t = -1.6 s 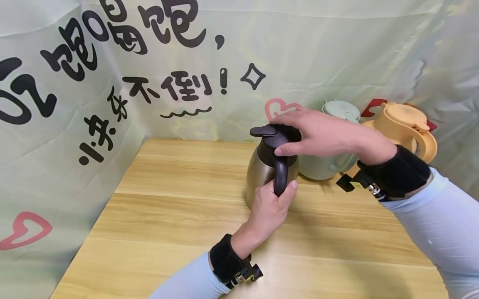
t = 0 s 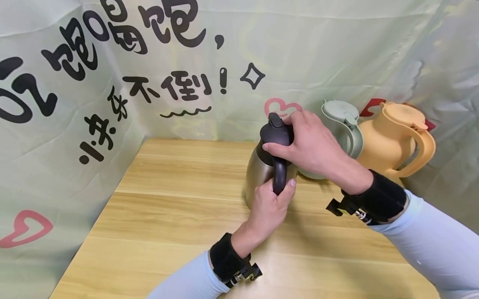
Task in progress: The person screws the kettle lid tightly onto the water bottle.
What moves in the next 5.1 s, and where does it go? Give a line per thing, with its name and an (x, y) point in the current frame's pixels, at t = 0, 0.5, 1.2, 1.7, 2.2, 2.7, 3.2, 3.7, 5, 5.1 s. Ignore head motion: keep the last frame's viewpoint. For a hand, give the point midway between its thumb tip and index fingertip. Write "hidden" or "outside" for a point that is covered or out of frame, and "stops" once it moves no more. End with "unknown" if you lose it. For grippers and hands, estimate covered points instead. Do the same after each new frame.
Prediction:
left hand: (295, 190) (291, 192) (283, 189) stops
right hand: (279, 136) (277, 134) (280, 137) (279, 134) (285, 140) (288, 141) (286, 141) (292, 147) stops

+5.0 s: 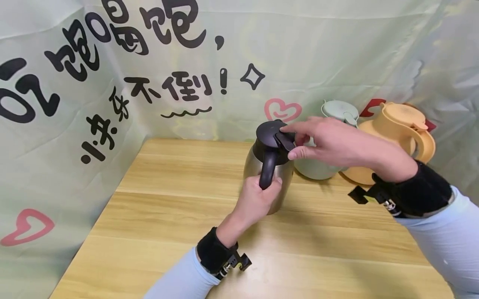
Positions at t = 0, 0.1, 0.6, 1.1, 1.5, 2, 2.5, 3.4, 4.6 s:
left hand: (282, 189) (280, 189) (274, 190) (276, 187) (280, 186) (283, 184) (288, 180) (290, 180) (268, 206)
right hand: (290, 145) (289, 146) (281, 142) (281, 144) (275, 140) (278, 137) (301, 134) (286, 126) (273, 187)

